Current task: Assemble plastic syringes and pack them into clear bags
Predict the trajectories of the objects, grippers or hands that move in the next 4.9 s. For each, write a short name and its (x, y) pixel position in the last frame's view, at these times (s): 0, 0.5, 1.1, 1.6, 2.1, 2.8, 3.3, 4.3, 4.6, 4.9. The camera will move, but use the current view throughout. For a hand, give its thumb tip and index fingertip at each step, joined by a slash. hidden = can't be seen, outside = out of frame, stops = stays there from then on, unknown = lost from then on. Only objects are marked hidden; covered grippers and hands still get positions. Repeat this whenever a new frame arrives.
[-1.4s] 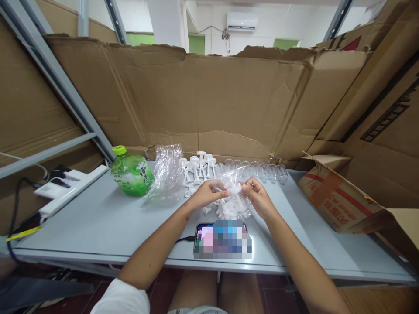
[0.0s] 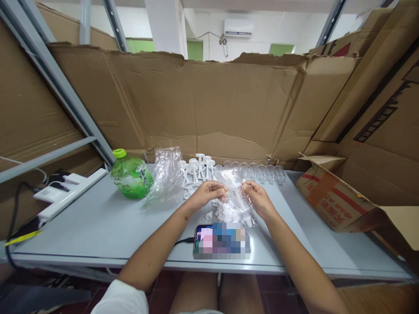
clear bag with syringe: (234, 195) (249, 190) (294, 204) (287, 196) (295, 202) stops
clear syringe barrel: hidden hidden hidden hidden (278, 171) (274, 162) (255, 174) (240, 188) stops
left hand: (228, 191)/(227, 191) (230, 188)/(232, 182) (205, 184)/(207, 180) (203, 184)/(204, 180) (199, 185)/(200, 181) (197, 187)/(200, 185) (194, 187)/(199, 187) (224, 194)/(222, 190) (224, 194)/(222, 193) (222, 197)/(221, 193)
right hand: (244, 184)/(242, 185) (261, 188)/(261, 179) (297, 197)/(302, 193) (286, 195)/(286, 190) (277, 172)/(281, 169) (273, 166)/(278, 159) (255, 177)/(257, 171) (236, 195)/(248, 180) (235, 200)/(249, 181) (234, 195)/(244, 180)

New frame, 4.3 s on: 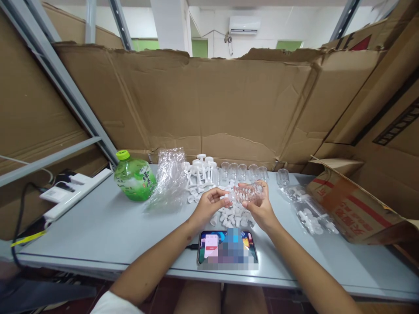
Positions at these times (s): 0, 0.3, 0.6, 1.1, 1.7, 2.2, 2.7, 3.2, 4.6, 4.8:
clear syringe barrel: (248, 194) (250, 196) (247, 193) (245, 194) (247, 197) (248, 204) (247, 202) (246, 195) stops
left hand: (231, 200)/(228, 196) (230, 200)/(228, 198) (228, 204)/(227, 198) (226, 205)/(229, 199) (228, 196)/(225, 198) (226, 196)/(224, 205) (226, 197)/(224, 202) (228, 201)/(225, 197) (225, 196)/(223, 192) (225, 193)/(221, 193)
right hand: (243, 202)/(257, 185) (243, 208)/(258, 187) (242, 202)/(251, 186) (243, 197)/(245, 192) (239, 202)/(250, 192) (242, 218)/(248, 197) (243, 216)/(246, 195) (240, 207)/(246, 191) (248, 203)/(249, 190) (247, 206)/(249, 191)

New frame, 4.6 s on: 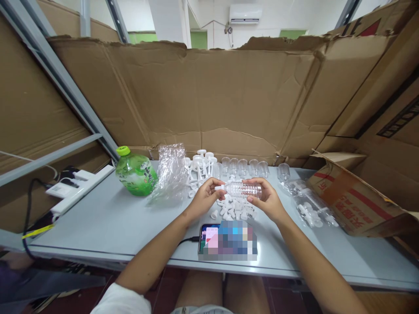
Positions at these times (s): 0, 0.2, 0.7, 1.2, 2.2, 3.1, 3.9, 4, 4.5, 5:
left hand: (225, 190)/(223, 186) (224, 187)/(221, 188) (225, 195)/(226, 190) (224, 191)/(223, 189) (224, 195)/(228, 193) (226, 195)/(227, 187) (223, 197)/(228, 195) (223, 199)/(229, 196) (225, 195)/(223, 192) (223, 186)/(219, 190)
right hand: (247, 197)/(249, 184) (247, 200)/(248, 185) (248, 193)/(248, 185) (248, 189)/(247, 185) (248, 186)/(246, 189) (248, 186)/(246, 188) (247, 187)/(246, 190) (247, 186)/(245, 191) (246, 189)/(246, 189) (241, 203)/(244, 189)

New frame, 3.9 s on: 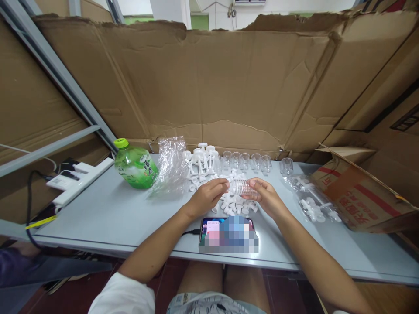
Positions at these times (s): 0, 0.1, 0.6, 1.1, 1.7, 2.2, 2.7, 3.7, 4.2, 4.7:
left hand: (225, 192)/(230, 190) (224, 193)/(231, 191) (227, 189)/(225, 186) (225, 180)/(221, 185) (226, 187)/(223, 186) (228, 183)/(222, 190) (228, 191)/(227, 188) (227, 187)/(223, 184) (227, 186)/(225, 182) (226, 189)/(229, 186)
right hand: (250, 181)/(248, 185) (250, 181)/(248, 185) (249, 183)/(248, 184) (244, 197)/(247, 184) (246, 197)/(247, 182) (248, 202)/(247, 194) (247, 196)/(248, 182) (248, 187)/(248, 182) (246, 192)/(248, 183) (249, 187)/(249, 183)

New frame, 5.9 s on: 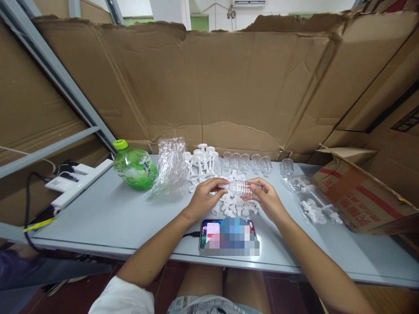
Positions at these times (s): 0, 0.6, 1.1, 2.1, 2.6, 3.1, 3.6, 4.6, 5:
clear syringe barrel: (244, 188) (245, 188) (246, 193) (247, 189) (247, 190) (248, 191) (247, 190) (246, 196) (237, 207)
left hand: (227, 191)/(229, 184) (227, 191)/(228, 184) (226, 196)/(234, 193) (229, 189)/(224, 189) (228, 186)/(226, 184) (227, 192)/(229, 186) (228, 194)/(231, 189) (229, 198)/(230, 190) (229, 190)/(234, 183)
right hand: (250, 186)/(248, 184) (247, 187)/(247, 185) (251, 184)/(249, 190) (247, 193)/(249, 184) (246, 199)/(249, 185) (247, 196)/(249, 185) (249, 189)/(249, 186) (248, 185)/(245, 191) (242, 208)/(233, 198)

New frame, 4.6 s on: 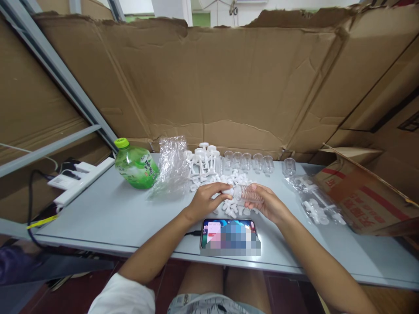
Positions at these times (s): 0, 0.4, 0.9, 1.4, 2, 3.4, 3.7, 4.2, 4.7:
clear syringe barrel: (247, 195) (239, 206) (234, 196) (229, 197) (230, 192) (231, 194) (231, 195) (232, 194) (239, 199)
small white syringe cap: (228, 192) (230, 184) (254, 189) (252, 193) (251, 190) (254, 192) (254, 193) (255, 195) (257, 195)
left hand: (231, 197)/(231, 190) (231, 189)/(236, 182) (237, 207)/(242, 181) (234, 209)/(239, 188) (233, 201)/(232, 190) (234, 204)/(235, 186) (234, 207)/(235, 187) (234, 204)/(236, 190) (240, 212)/(243, 192)
right hand: (250, 185)/(247, 190) (244, 208)/(234, 198) (252, 189)/(251, 185) (249, 198)/(244, 191) (252, 195)/(247, 186) (251, 197)/(247, 189) (251, 195)/(249, 195) (253, 201)/(251, 196) (258, 184)/(262, 201)

